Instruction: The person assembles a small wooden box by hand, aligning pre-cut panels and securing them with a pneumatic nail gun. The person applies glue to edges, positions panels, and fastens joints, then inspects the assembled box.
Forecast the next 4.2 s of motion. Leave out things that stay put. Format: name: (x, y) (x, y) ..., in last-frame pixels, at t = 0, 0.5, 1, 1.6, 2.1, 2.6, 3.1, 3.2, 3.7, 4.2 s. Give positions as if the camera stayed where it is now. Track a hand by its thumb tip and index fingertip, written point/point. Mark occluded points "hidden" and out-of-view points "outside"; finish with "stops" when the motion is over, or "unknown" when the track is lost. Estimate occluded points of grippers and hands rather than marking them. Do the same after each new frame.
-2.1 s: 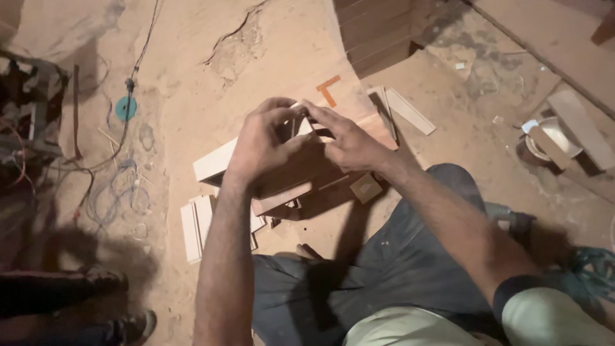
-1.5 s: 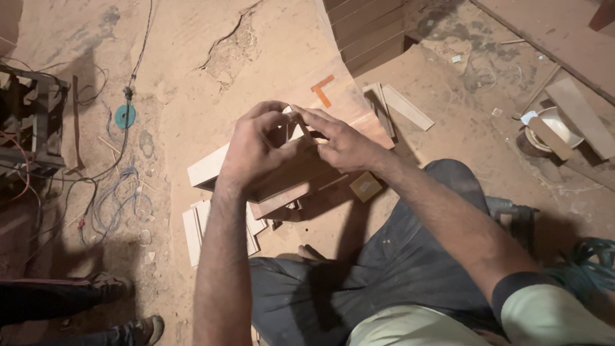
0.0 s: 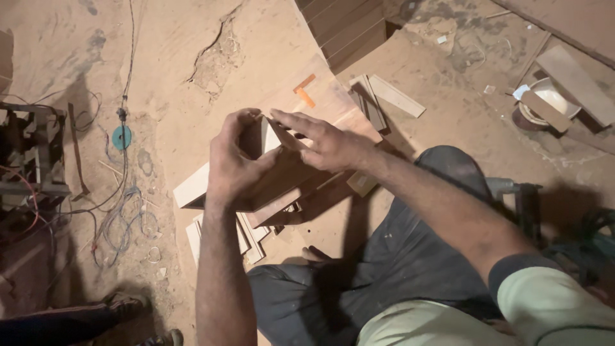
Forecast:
open wooden box: (259, 183) (262, 183) (261, 185) (262, 184) (261, 184) (261, 172) (260, 183) (260, 181) (272, 168) (274, 175)
pneumatic nail gun: (519, 200) (519, 200) (519, 200) (519, 200) (519, 200) (528, 215) (528, 212) (531, 219) (588, 194) (467, 78)
teal coiled air hose: (594, 240) (594, 240) (594, 240) (594, 240) (594, 240) (569, 270) outside outside outside (502, 209)
left hand: (278, 152)/(256, 113) (282, 153)/(252, 108) (283, 154)/(257, 112) (283, 154)/(257, 115) (281, 154)/(253, 112) (282, 149)/(256, 116) (295, 154)/(262, 110) (296, 154)/(261, 113) (299, 148)/(277, 117) (274, 134)/(281, 133)
right hand: (305, 152)/(272, 112) (306, 156)/(275, 118) (306, 155)/(274, 120) (306, 155)/(274, 118) (313, 189)/(288, 157) (539, 188)/(552, 191) (502, 223)/(517, 218) (503, 226)/(519, 223) (571, 167)/(565, 171) (515, 128)/(513, 135)

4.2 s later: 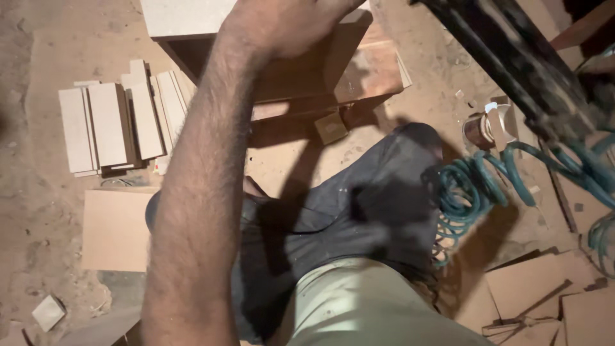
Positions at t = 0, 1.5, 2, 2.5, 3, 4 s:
open wooden box: (274, 58) (265, 46) (257, 43) (268, 42) (280, 60) (280, 60)
pneumatic nail gun: (524, 62) (493, 18) outside outside (474, 164) (537, 213)
teal coiled air hose: (471, 187) (492, 174) (519, 182) outside (417, 280) (556, 336)
left hand: outside/(344, 2) outside outside (349, 15)/outside (395, 236)/(386, 179) (479, 310)/(482, 296)
right hand: (521, 127)/(508, 132) outside/(512, 22) outside outside (502, 149)/(474, 140) (579, 209)/(557, 194)

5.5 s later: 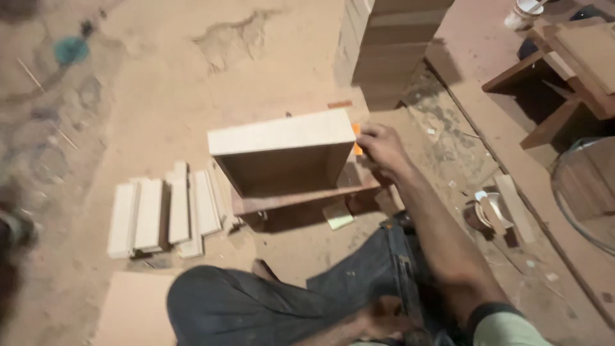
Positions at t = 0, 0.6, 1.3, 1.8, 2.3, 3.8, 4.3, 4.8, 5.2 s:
pneumatic nail gun: (411, 269) (420, 282) (411, 273) (417, 263) (421, 261) (415, 266) (417, 271) stops
orange nail strip: (357, 139) (403, 245) (389, 247) (399, 268) (400, 264) (407, 267) (412, 248) (397, 259) (395, 257)
left hand: (413, 323)/(401, 323) outside stops
right hand: (352, 135)/(349, 138) (410, 239)/(400, 245) (395, 253)/(396, 252) (400, 285)/(402, 280) (404, 281)/(405, 277) (409, 269)/(418, 267) (421, 256)/(422, 254) (409, 266)/(408, 265) (411, 264)/(408, 263)

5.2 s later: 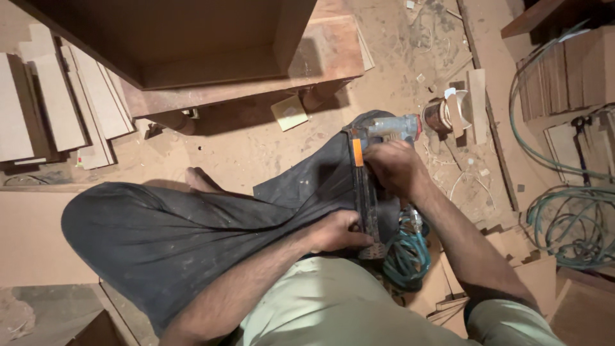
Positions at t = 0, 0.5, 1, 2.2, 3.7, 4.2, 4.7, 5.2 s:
open wooden box: (187, 38) (187, 38) (187, 38) (187, 38) outside (214, 2) outside (96, 49)
pneumatic nail gun: (377, 171) (383, 163) (400, 155) (383, 155) (361, 189) stops
orange nail strip: (357, 152) (352, 142) (378, 124) hidden hidden hidden hidden hidden
teal coiled air hose: (406, 258) (406, 258) (404, 250) (395, 267) hidden hidden hidden hidden
left hand: (369, 242)/(371, 237) (365, 245)/(375, 236) (362, 244)/(365, 203) (343, 210)/(331, 176) (178, 87)/(137, 55) (198, 90)/(160, 59) (121, 38)/outside (126, 13)/outside
right hand: (373, 160)/(371, 159) (395, 154)/(404, 147) (415, 144)/(412, 140) (386, 162)/(383, 158) (297, 58)/(292, 29) (316, 51)/(313, 29) outside outside

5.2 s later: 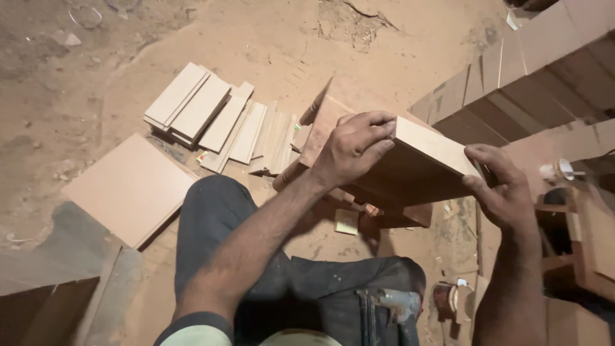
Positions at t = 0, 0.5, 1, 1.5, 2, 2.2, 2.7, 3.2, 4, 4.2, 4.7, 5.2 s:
open wooden box: (418, 165) (418, 165) (417, 167) (420, 175) (433, 170) (429, 173) (410, 169) (413, 171) (410, 172) (412, 173) (410, 167) (431, 176)
pneumatic nail gun: (389, 315) (389, 315) (389, 315) (389, 315) (418, 344) (424, 338) (519, 158) (481, 126) (481, 126) (482, 136) (476, 142) (397, 342)
teal coiled air hose: hidden hidden outside outside outside outside (457, 317) (436, 296) (447, 301) (447, 311) (445, 311) outside
left hand: (388, 145)/(393, 127) (385, 141)/(392, 124) (372, 141)/(379, 120) (374, 148)/(371, 110) (386, 143)/(373, 92) (392, 144)/(379, 90) (398, 150)/(379, 94) (395, 151)/(376, 96) (398, 152)/(379, 98) (396, 152)/(378, 96) (391, 145)/(370, 93) (346, 177)/(352, 143)
right hand: (466, 178)/(469, 153) (462, 180)/(468, 156) (450, 182)/(460, 157) (434, 283)/(448, 276) (412, 333)/(407, 329) (426, 334)/(428, 332) (548, 204)/(546, 192) (497, 124)/(491, 118) (508, 123)/(493, 119) (507, 131)/(493, 120) (505, 168)/(504, 159) (409, 326)/(401, 327)

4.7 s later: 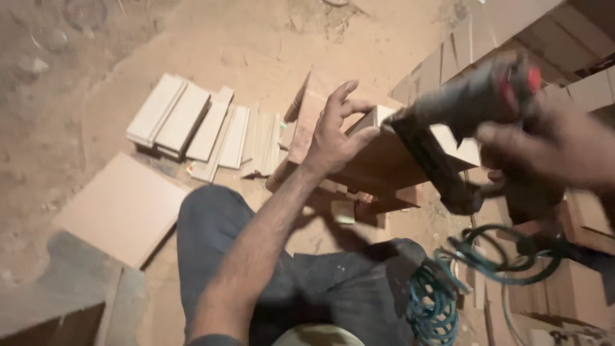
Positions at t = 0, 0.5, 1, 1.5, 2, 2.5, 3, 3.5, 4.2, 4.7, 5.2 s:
open wooden box: (399, 154) (418, 160) (391, 155) (387, 162) (380, 162) (409, 118) (394, 133) (393, 133) (416, 149) (422, 156) (423, 160)
pneumatic nail gun: (461, 125) (398, 322) (389, 305) stops
teal coiled air hose: (442, 288) (421, 342) outside stops
left hand: (379, 134)/(355, 82) (337, 168)/(340, 134) (321, 169)/(325, 135) (310, 192)/(313, 175) (335, 146)/(332, 140) (368, 87)/(368, 68) (346, 97)/(349, 77) (343, 100)/(347, 78) (456, 168)/(497, 123) (447, 170)/(485, 130) (447, 173)/(478, 136)
right hand: (488, 147)/(487, 138) (408, 306)/(400, 307) (412, 226)/(432, 194) (397, 237)/(393, 214) (441, 180)/(406, 195) (439, 148)/(470, 124) (429, 161)/(450, 141) (432, 164)/(449, 143) (417, 176)/(450, 146) (418, 172)/(456, 141) (415, 173)/(463, 147)

